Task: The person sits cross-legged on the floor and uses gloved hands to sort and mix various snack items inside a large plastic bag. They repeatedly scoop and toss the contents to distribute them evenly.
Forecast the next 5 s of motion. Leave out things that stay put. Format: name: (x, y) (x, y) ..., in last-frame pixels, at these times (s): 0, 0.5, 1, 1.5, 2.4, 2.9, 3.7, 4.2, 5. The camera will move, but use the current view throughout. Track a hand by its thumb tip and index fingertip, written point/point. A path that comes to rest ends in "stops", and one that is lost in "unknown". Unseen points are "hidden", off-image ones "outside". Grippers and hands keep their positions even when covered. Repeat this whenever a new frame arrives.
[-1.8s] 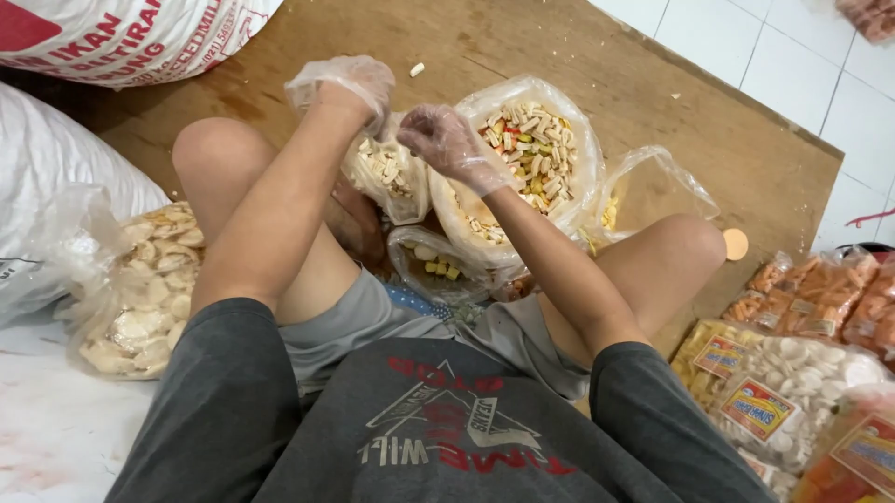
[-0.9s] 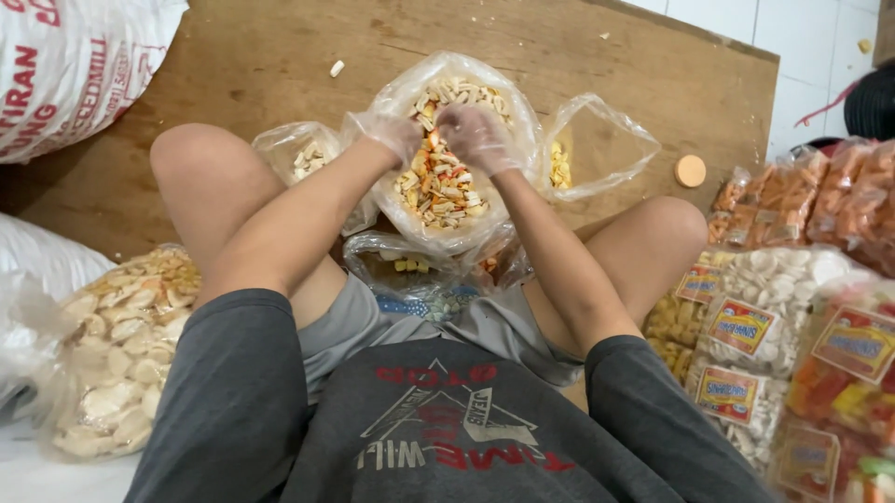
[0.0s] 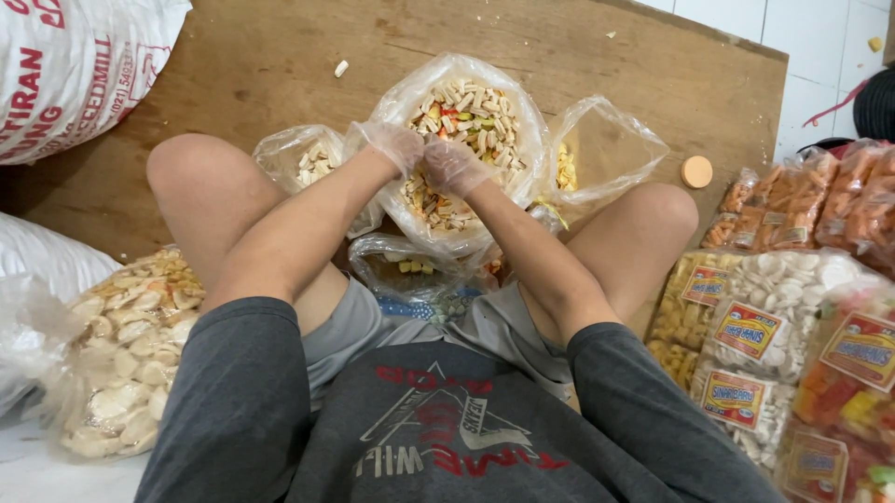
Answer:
left hand: (420, 158)/(407, 156) (425, 154)/(415, 155) (427, 157)/(417, 165) (423, 137)/(419, 144) (563, 130)/(574, 140) (628, 162)/(637, 171) (522, 91)/(526, 101) (432, 144)/(429, 154) (420, 153)/(423, 161)
right hand: (419, 166)/(424, 157) (423, 170)/(430, 161) (410, 194)/(412, 169) (431, 183)/(433, 182) (606, 157)/(603, 167) (675, 170)/(668, 186) (579, 136)/(582, 147) (454, 166)/(458, 159) (437, 170)/(433, 171)

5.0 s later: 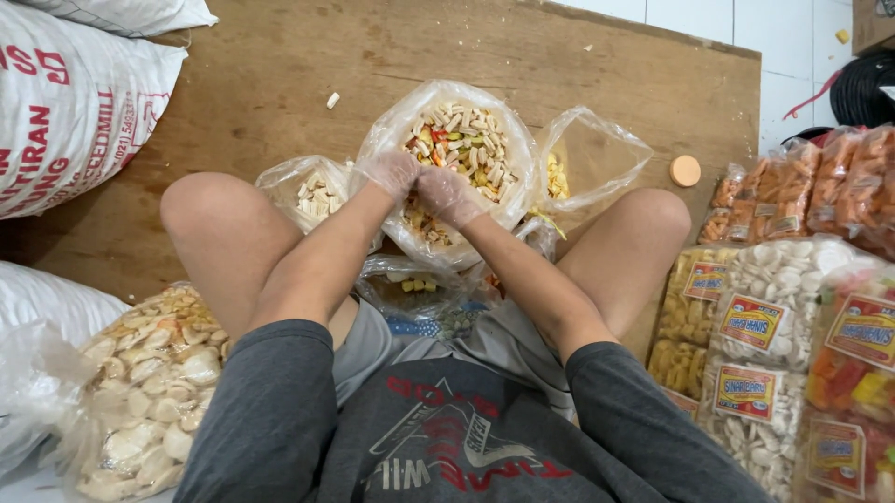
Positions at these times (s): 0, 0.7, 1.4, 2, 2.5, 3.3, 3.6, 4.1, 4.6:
left hand: (401, 173)/(405, 180) (397, 187)/(395, 187) (500, 119)/(494, 138) (589, 153)/(592, 165) (573, 133)/(580, 147) (412, 140)/(418, 143) (416, 146)/(414, 155) (420, 144)/(417, 151) (409, 152)/(407, 157)
right hand: (416, 187)/(412, 188) (428, 185)/(430, 190) (503, 124)/(514, 139) (632, 154)/(623, 160) (630, 145)/(621, 149) (455, 161)/(452, 161) (437, 166)/(427, 152) (421, 167)/(403, 139) (419, 152)/(412, 135)

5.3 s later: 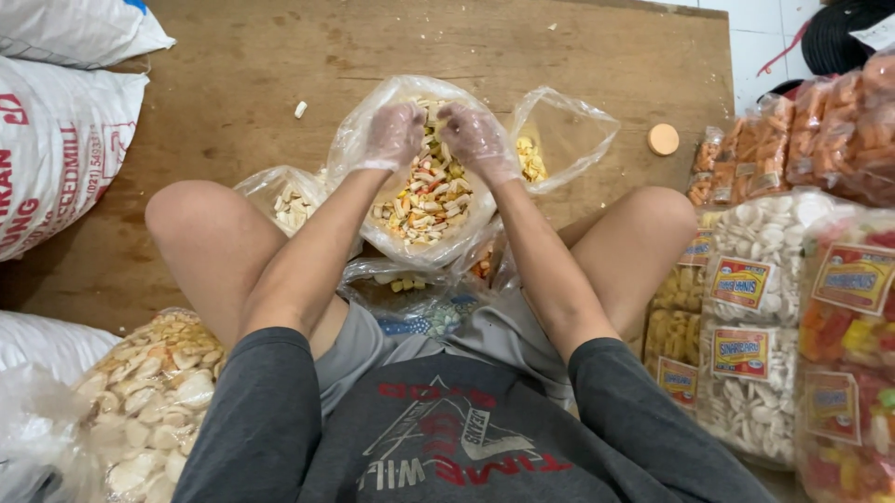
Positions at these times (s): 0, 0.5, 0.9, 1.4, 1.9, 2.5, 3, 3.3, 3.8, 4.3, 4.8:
large clear plastic bag of mixed snacks: (418, 170) (418, 170) (418, 170) (418, 170) (418, 170) (420, 161) (423, 164) (416, 156) (407, 150) (416, 133) (415, 137)
left hand: (419, 136)/(426, 130) (474, 111)/(485, 104) (534, 116)/(546, 116) (562, 130)/(581, 116) (412, 99)/(404, 96) (362, 112)/(373, 108) (353, 97)/(364, 96) (427, 132)/(426, 116) (401, 204)/(344, 190) (383, 162)/(387, 165) (354, 163)/(323, 162)
right hand: (442, 134)/(435, 120) (517, 96)/(511, 90) (570, 113)/(560, 108) (600, 117)/(595, 108) (486, 154)/(492, 152) (473, 116)/(468, 120) (491, 103)/(481, 114) (460, 110)/(468, 86) (451, 189)/(466, 181) (439, 236)/(502, 182) (492, 156)/(496, 156)

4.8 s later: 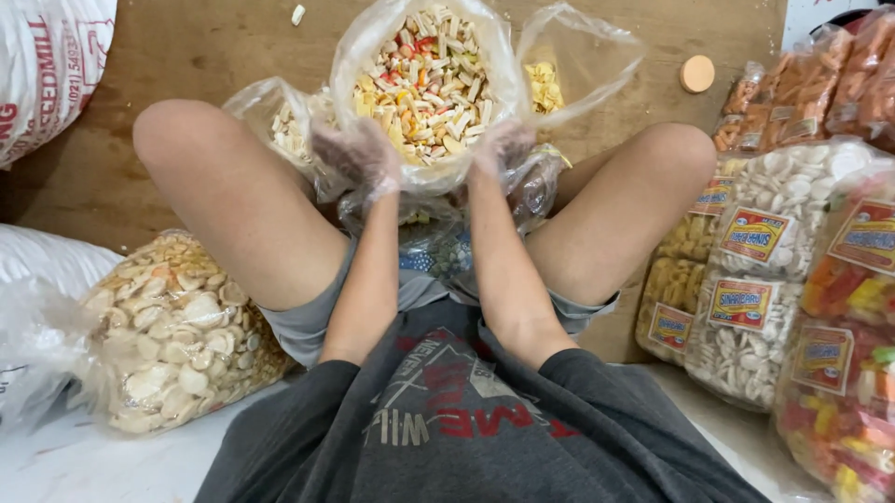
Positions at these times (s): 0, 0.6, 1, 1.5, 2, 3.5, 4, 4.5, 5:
large clear plastic bag of mixed snacks: (425, 89) (433, 93) (430, 116) (431, 93) stops
left hand: (355, 118)/(319, 115) (340, 55)/(364, 72) (326, 68)/(331, 76) (390, 62)/(403, 17) (402, 87)/(417, 47) (414, 103)/(405, 109) (413, 131)/(412, 135) (442, 104)/(443, 98) (531, 165)/(530, 156)
right hand: (513, 118)/(517, 116) (505, 92)/(507, 90) (518, 95)/(506, 105) (462, 98)/(444, 81) (445, 100)/(448, 100) (430, 99)/(424, 101) (430, 80)/(425, 77) (476, 96)/(470, 90) (553, 179)/(553, 173)

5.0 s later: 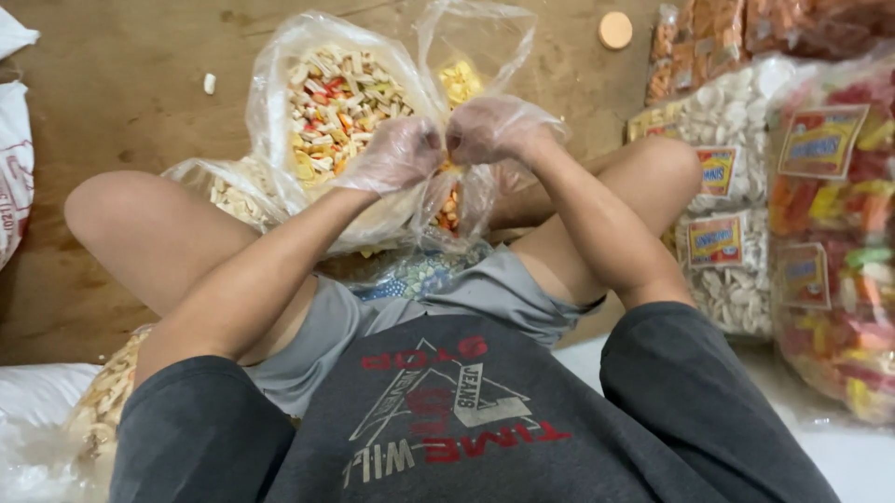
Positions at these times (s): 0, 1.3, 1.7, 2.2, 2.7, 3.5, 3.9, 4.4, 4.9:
left hand: (441, 157)/(438, 148) (357, 100)/(366, 94) (310, 118)/(309, 115) (312, 138)/(316, 135) (308, 132)/(308, 136) (316, 125)/(316, 120) (320, 102)/(330, 103) (375, 113)/(381, 107) (453, 154)/(456, 147)
right hand: (458, 165)/(460, 159) (380, 114)/(393, 126) (327, 119)/(333, 127) (321, 134)/(333, 135) (336, 135)/(343, 130) (346, 128)/(351, 128) (351, 111)/(352, 109) (403, 120)/(400, 114) (472, 149)/(463, 147)

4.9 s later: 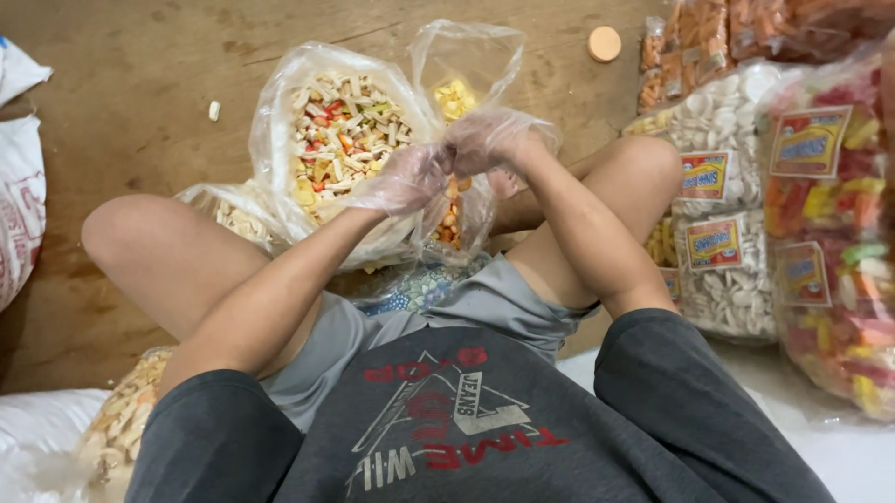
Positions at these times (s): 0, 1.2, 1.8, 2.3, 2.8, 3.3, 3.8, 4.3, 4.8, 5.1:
left hand: (446, 181)/(449, 174) (464, 202)/(458, 188) (336, 121)/(351, 123) (307, 112)/(310, 118) (313, 108)/(302, 99) (317, 111)/(306, 94) (321, 125)/(304, 103) (303, 108)/(310, 125) (321, 115)/(328, 108) (334, 114)/(346, 110)
right hand: (464, 176)/(456, 174) (470, 197)/(463, 178) (371, 130)/(370, 135) (348, 134)/(335, 128) (342, 150)/(346, 142) (353, 159)/(341, 133) (356, 153)/(353, 142) (360, 153)/(354, 144) (349, 121)/(343, 112) (361, 122)/(353, 110)

